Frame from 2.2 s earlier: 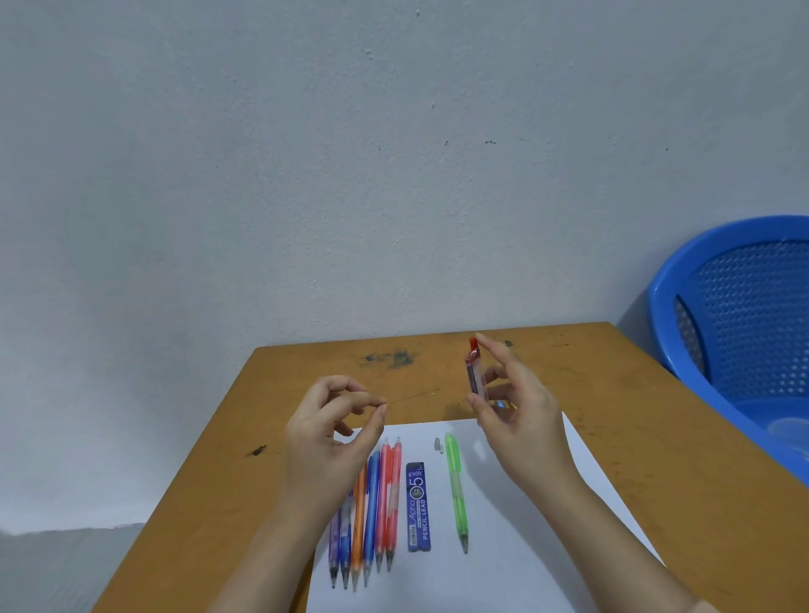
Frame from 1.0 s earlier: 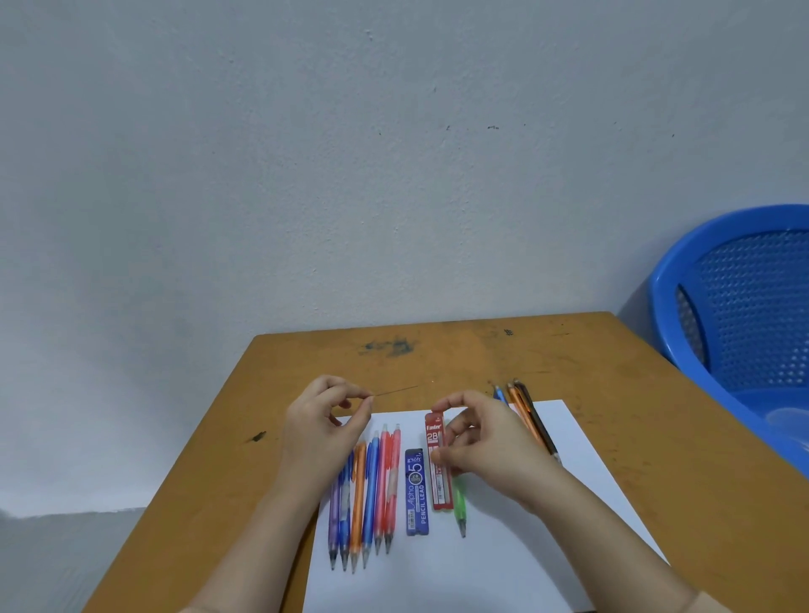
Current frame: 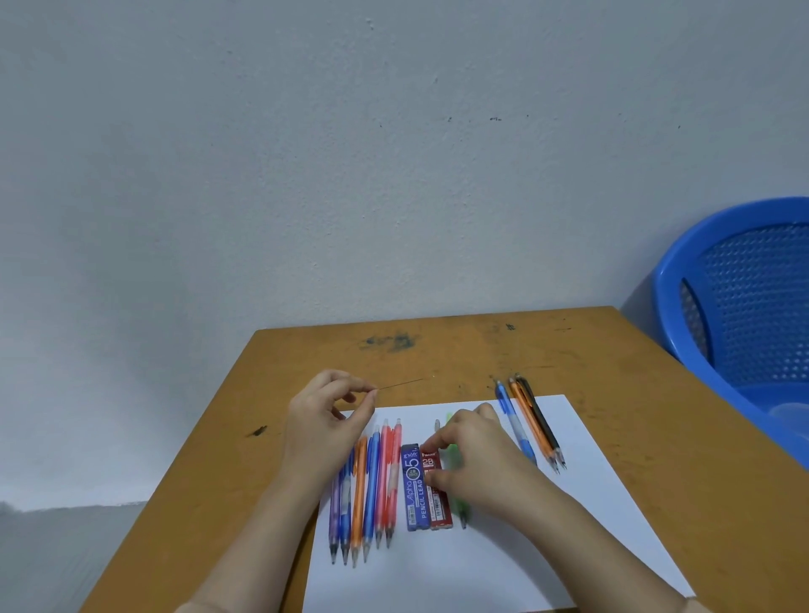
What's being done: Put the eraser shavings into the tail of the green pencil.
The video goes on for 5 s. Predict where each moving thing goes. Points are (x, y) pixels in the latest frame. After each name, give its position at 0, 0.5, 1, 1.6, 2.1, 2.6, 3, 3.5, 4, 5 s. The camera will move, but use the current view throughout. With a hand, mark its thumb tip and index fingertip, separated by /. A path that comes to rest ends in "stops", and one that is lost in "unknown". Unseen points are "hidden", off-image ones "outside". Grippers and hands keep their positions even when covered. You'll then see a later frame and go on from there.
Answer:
green mechanical pencil: (456, 465) (456, 465) (480, 461) (482, 422) (487, 385) (502, 374) stops
right hand: (412, 460)/(414, 424) (446, 423)/(450, 389) (463, 433)/(461, 414) (469, 395)/(454, 380) (463, 378)/(445, 364) (494, 385)/(462, 361) (492, 385)/(462, 363) stops

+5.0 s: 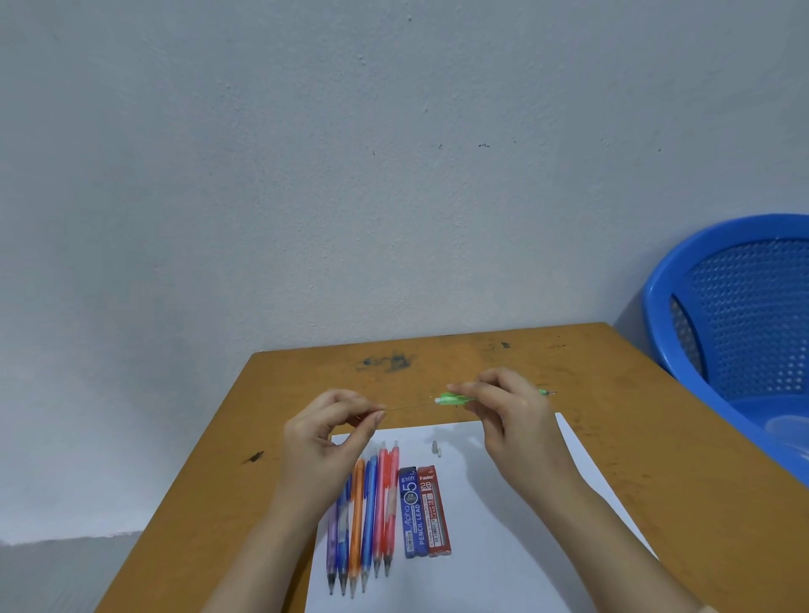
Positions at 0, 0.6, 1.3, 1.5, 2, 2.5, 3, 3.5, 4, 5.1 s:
green mechanical pencil: (492, 397) (489, 398) (473, 414) (473, 414) (471, 420) (462, 411) (423, 423) (373, 401) (375, 404) (397, 416)
small white pencil eraser: (439, 455) (439, 455) (439, 455) (439, 455) (439, 455) (439, 455) (439, 455) (439, 455) (442, 451) (449, 397)
left hand: (381, 419)/(385, 408) (383, 420)/(385, 409) (397, 420)/(395, 385) (402, 424)/(395, 378) (420, 436)/(412, 379) (426, 432)/(421, 388) (421, 434)/(429, 410) (373, 409)/(376, 386) (375, 411)/(376, 389) (389, 423)/(398, 403)
right hand: (481, 403)/(452, 384) (479, 401)/(448, 385) (454, 413)/(436, 392) (455, 412)/(439, 389) (446, 412)/(433, 390) (460, 386)/(463, 352) (438, 405)/(446, 375) (437, 437)/(437, 430) (447, 442)/(444, 441) (457, 396)/(455, 391)

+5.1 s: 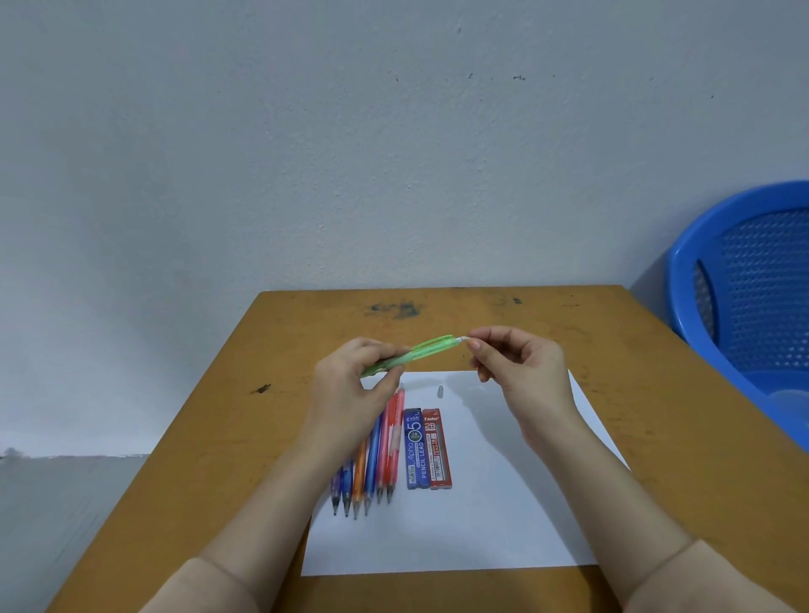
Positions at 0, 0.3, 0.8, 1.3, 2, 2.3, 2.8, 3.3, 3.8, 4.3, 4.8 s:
green mechanical pencil: (407, 358) (406, 355) (404, 357) (392, 350) (393, 351) (394, 352) (396, 355) (399, 358) (400, 357) (403, 358) (423, 359)
clear cap of green pencil: (440, 392) (440, 392) (440, 392) (440, 392) (438, 386) (438, 378) (461, 341) (459, 346) (456, 344) (457, 346) (480, 334)
left hand: (399, 364)/(408, 345) (398, 361)/(405, 343) (395, 365)/(401, 345) (389, 359)/(388, 339) (390, 359)/(391, 339) (392, 359)/(390, 341) (392, 362)/(393, 343) (395, 364)/(397, 348) (397, 364)/(400, 348) (399, 365)/(403, 349) (416, 370)/(417, 350)
right hand: (470, 341)/(468, 336) (468, 343)/(466, 338) (462, 349)/(461, 342) (460, 363)/(449, 332) (441, 381)/(432, 372) (445, 370)/(437, 365) (468, 340)/(467, 331) (463, 341)/(460, 335) stops

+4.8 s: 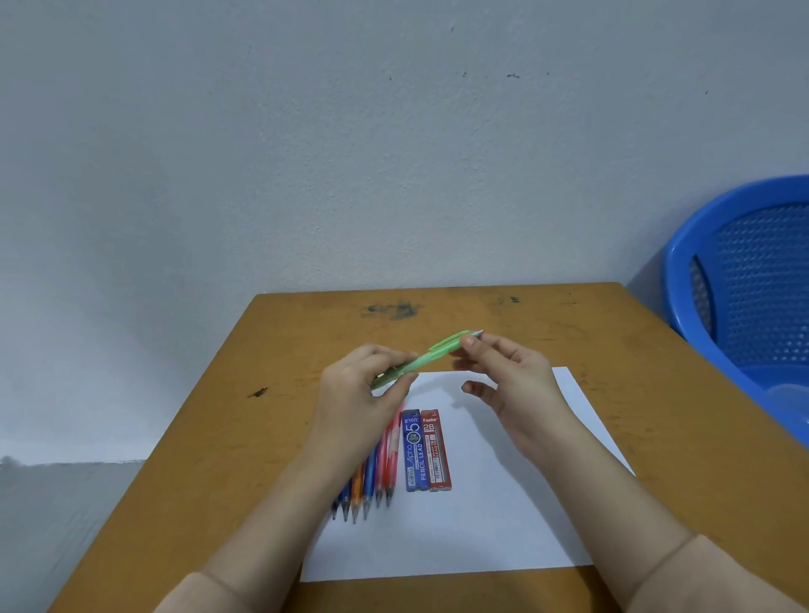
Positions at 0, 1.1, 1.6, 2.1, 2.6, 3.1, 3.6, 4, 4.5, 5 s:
green mechanical pencil: (421, 360) (491, 364) (492, 363) (493, 361) (492, 361) (492, 357) (479, 348) (481, 349) (516, 378) (509, 402)
left hand: (413, 371)/(415, 350) (390, 339)/(454, 404) (389, 339)/(454, 405) (391, 339)/(454, 402) (394, 340)/(452, 402) (444, 392)/(450, 369) (447, 395)/(460, 375) (447, 394)/(458, 374) (340, 357)/(334, 340) (321, 364)/(299, 343)
right hand: (461, 340)/(455, 341) (540, 324)/(535, 344) (541, 327)/(539, 343) (545, 324)/(540, 342) (546, 320)/(539, 341) (540, 305)/(524, 310) (495, 319)/(514, 268) (484, 326)/(506, 274) (511, 345)/(514, 299) (495, 366)/(490, 336)

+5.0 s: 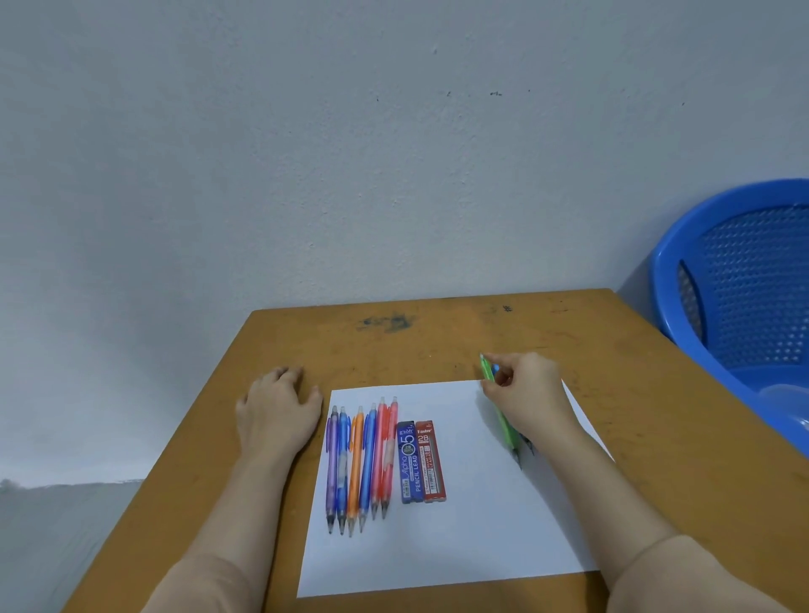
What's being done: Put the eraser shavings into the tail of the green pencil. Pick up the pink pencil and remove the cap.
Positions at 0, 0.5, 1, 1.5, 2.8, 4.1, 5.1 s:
pink mechanical pencil: (389, 456) (389, 456) (389, 456) (389, 456) (397, 465) (415, 401) (419, 374)
clear cap of pink pencil: hidden hidden hidden hidden (391, 405) (436, 341) (464, 335)
left hand: (317, 379)/(295, 358) (317, 378)/(296, 360) (318, 379)/(296, 360) (318, 378)/(297, 360) (316, 379)/(297, 363) (333, 356)/(316, 330) (421, 378)/(417, 364)
right hand: (487, 376)/(482, 345) (492, 381)/(482, 356) (508, 382)/(489, 353) (485, 372)/(475, 352) (379, 439)/(390, 392) (420, 371)/(433, 334) (453, 341)/(464, 329)

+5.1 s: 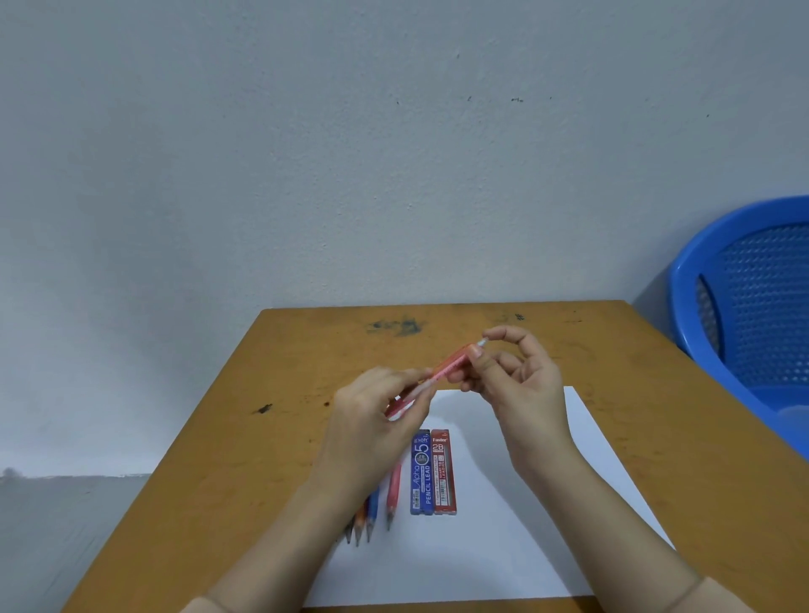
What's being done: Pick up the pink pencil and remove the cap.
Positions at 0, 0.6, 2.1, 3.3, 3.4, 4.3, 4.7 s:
pink mechanical pencil: (431, 380) (420, 371) (394, 361) (403, 374) (403, 374) (386, 361) (387, 363)
clear cap of pink pencil: (482, 343) (476, 349) (443, 414) stops
small white pencil eraser: hidden hidden (446, 341) (459, 366) (460, 366) (452, 418) (451, 418)
left hand: (435, 385)/(431, 370) (420, 375)/(418, 359) (391, 374)/(389, 356) (398, 375)/(400, 365) (398, 374)/(399, 365) (387, 366)/(384, 358) (389, 367)/(387, 359)
right hand: (468, 349)/(480, 336) (472, 350)/(467, 343) (440, 404)/(441, 401) (459, 363)/(461, 361) (462, 360)/(464, 360) (456, 404)/(453, 415) (456, 401)/(451, 411)

